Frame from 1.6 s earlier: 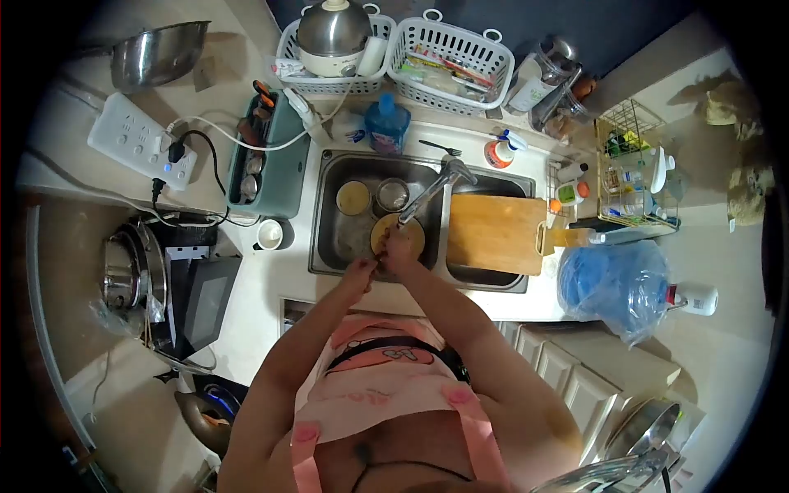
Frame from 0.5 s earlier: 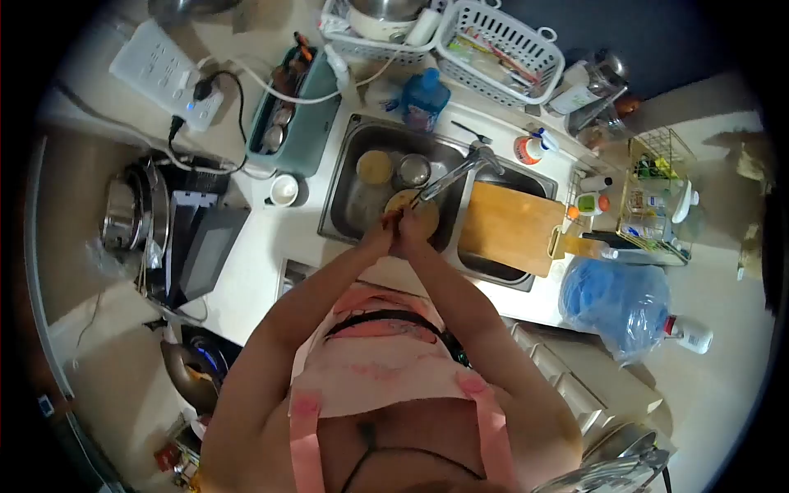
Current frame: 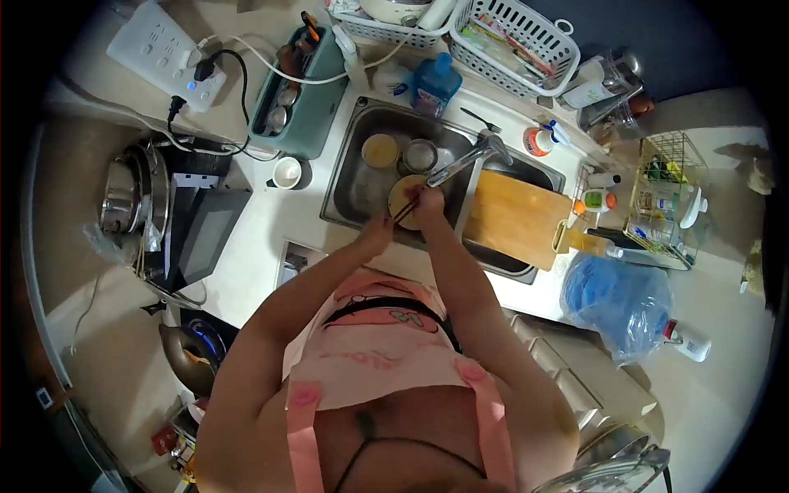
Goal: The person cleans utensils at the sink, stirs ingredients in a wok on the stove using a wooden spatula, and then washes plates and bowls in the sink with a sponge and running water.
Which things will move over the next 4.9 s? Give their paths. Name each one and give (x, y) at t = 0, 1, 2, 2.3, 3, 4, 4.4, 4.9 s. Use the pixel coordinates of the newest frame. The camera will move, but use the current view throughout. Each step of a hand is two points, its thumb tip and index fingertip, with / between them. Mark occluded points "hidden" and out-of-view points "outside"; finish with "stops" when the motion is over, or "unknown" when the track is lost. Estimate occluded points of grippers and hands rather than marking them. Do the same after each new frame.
dark chopsticks: (404, 211) (380, 208) (391, 206) (411, 208) (414, 225) (403, 220) (408, 210) (413, 212)
pale dish sponge: hidden hidden (443, 204) (439, 216) (431, 206) (428, 198) (446, 190) (429, 203)
left hand: (391, 217)/(389, 221) (352, 230)/(352, 230) (364, 227)/(363, 231) (386, 224)/(385, 228) (394, 242)/(395, 245) (386, 235)/(383, 230) (391, 223)/(388, 224) (391, 234)/(393, 240)
right hand: (428, 178)/(420, 186) (486, 158)/(495, 152) (451, 201)/(452, 198) (446, 205)/(438, 205) (441, 188)/(431, 189) (414, 200)/(439, 182) (446, 183)/(445, 186) (438, 190)/(428, 192)

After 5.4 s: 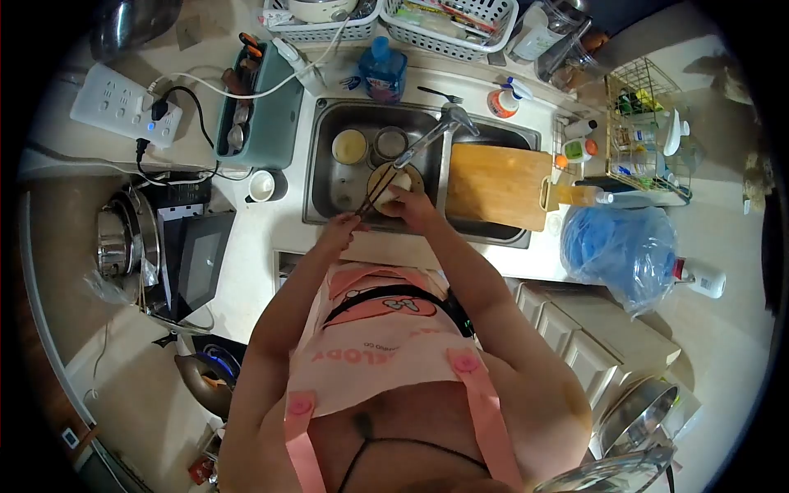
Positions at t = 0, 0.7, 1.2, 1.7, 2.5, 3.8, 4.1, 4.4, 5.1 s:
dark chopsticks: (376, 194) (394, 194) (388, 203) (396, 198) (378, 215) (380, 187) (391, 184) stops
pale dish sponge: (398, 186) (400, 187) (418, 172) (404, 194) (410, 176) (386, 191) (420, 162) (399, 179) (406, 173)
left hand: (357, 217)/(362, 221) (374, 224)/(379, 228) (367, 232)/(370, 236) (374, 225)/(380, 229) (370, 230)/(369, 232) (369, 203)/(373, 210) (382, 196)/(387, 200) (381, 206)/(382, 213) (382, 197)/(386, 202)
right hand: (395, 184)/(392, 183) (395, 184)/(391, 181) (430, 156)/(420, 163) (394, 185)/(392, 182) (406, 167)/(401, 176) (378, 181)/(374, 186) (407, 153)/(404, 162) (396, 172)/(394, 172) (399, 162)/(394, 168)

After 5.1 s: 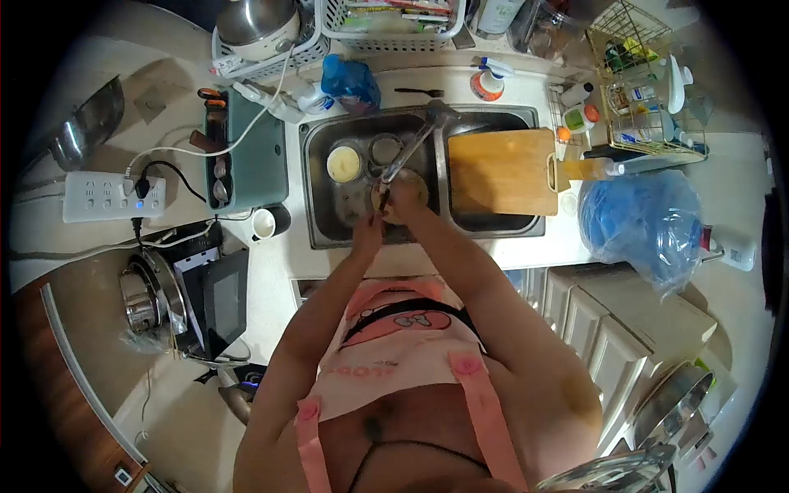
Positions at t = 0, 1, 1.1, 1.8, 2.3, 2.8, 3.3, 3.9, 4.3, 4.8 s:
dark chopsticks: (382, 203) (339, 185) (333, 192) (409, 55) hidden hidden hidden hidden hidden hidden
pale dish sponge: (399, 182) (450, 150) (443, 143) (411, 201) (450, 200) (468, 201) (431, 219) hidden hidden hidden
left hand: (379, 213)/(384, 217) (304, 172)/(311, 174) (303, 176)/(309, 176) (337, 97)/(331, 80) unknown
right hand: (389, 174)/(387, 180) (452, 160)/(457, 126) (454, 153)/(454, 119) (398, 215)/(409, 191) (440, 210)/(447, 188) (458, 211)/(465, 189) (421, 225)/(427, 214) (409, 174)/(408, 191) (413, 179)/(421, 177) (351, 227)/(357, 213)

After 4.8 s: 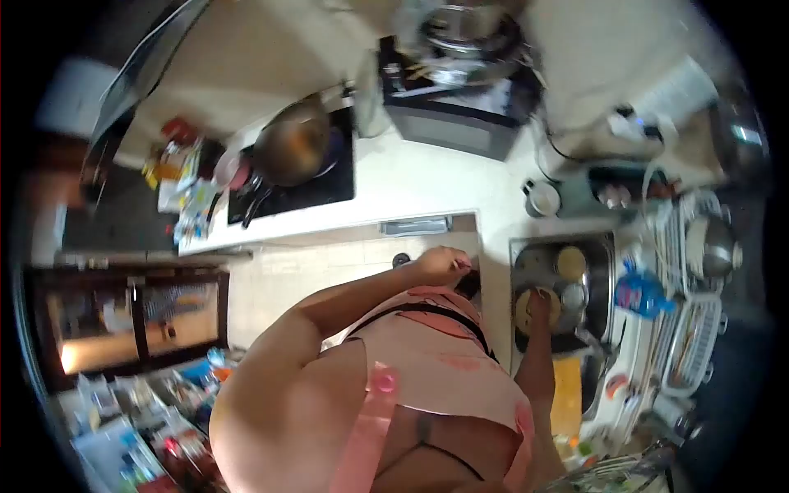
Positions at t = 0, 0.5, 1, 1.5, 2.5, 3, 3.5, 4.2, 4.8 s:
pale dish sponge: hidden (562, 271) (652, 308) (524, 209) (332, 218) (355, 202) (323, 226) (275, 214) (311, 180)
left hand: (467, 271)/(466, 267) (428, 268)/(429, 264) (426, 264)/(427, 261) (374, 258)/(376, 255) (258, 225)/(265, 229) (276, 205)/(273, 207) (280, 197)/(283, 196) (271, 197)/(272, 193) (127, 212)/(110, 207)
right hand: (530, 285)/(536, 285) (560, 270)/(568, 270) (666, 311)/(665, 300) (538, 204)/(537, 196) (329, 203)/(338, 204) (353, 186)/(362, 189) (326, 213)/(332, 216) (273, 194)/(281, 196) (302, 170)/(315, 158)

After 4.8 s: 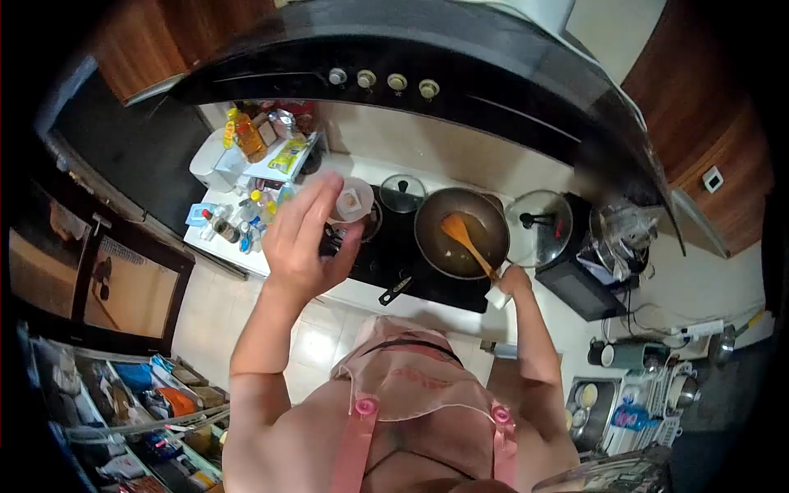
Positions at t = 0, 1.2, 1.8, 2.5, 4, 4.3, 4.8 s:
wooden spatula: (469, 244) (477, 259) (469, 221) (466, 268) (454, 247) (476, 228) (468, 275)
left hand: (346, 221)/(335, 180) (406, 270)/(395, 264) (419, 278)/(418, 289) (420, 272)/(417, 287) (424, 278)/(411, 287) stops
right hand: (496, 283)/(507, 276) (500, 281)/(498, 280) (485, 231)/(486, 234) (491, 283)/(490, 285) (472, 273)/(471, 271) (490, 257)/(491, 259) (484, 302)/(484, 304)

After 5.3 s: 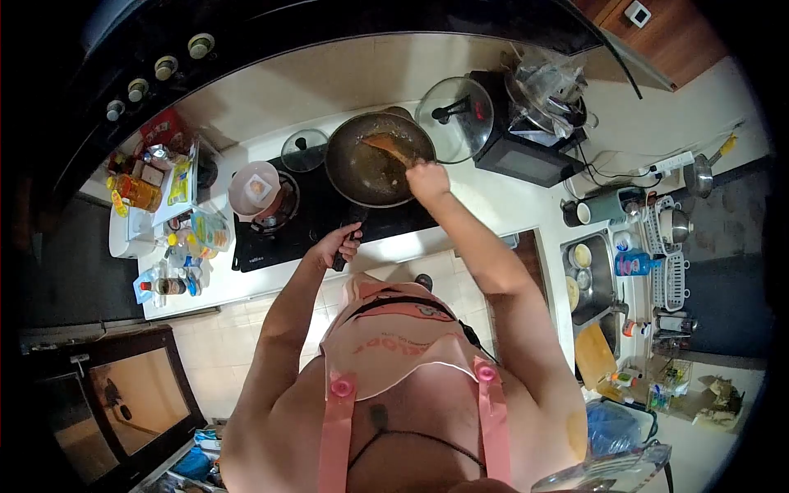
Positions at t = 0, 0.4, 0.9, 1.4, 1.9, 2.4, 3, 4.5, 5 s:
pale dish sponge: hidden hidden hidden hidden hidden (455, 249) (567, 321) hidden hidden
wooden spatula: (391, 149) (414, 193) (377, 162) (416, 178) (384, 176) (401, 179) (401, 179) hidden hidden
left hand: (359, 224)/(355, 235) (361, 224)/(355, 236) (361, 226)/(356, 238) (356, 239)/(355, 247) (345, 245)/(351, 256) (365, 284)/(369, 301) (563, 333)/(578, 313) (581, 287)/(577, 285) (579, 294)/(575, 294)
right hand: (415, 178)/(417, 180) (448, 221)/(448, 222) (404, 192)/(405, 193) (446, 198)/(447, 200) (403, 200)/(405, 206) (466, 230)/(462, 236) (575, 316)/(571, 313) (567, 299)/(568, 302) (590, 299)/(587, 306)

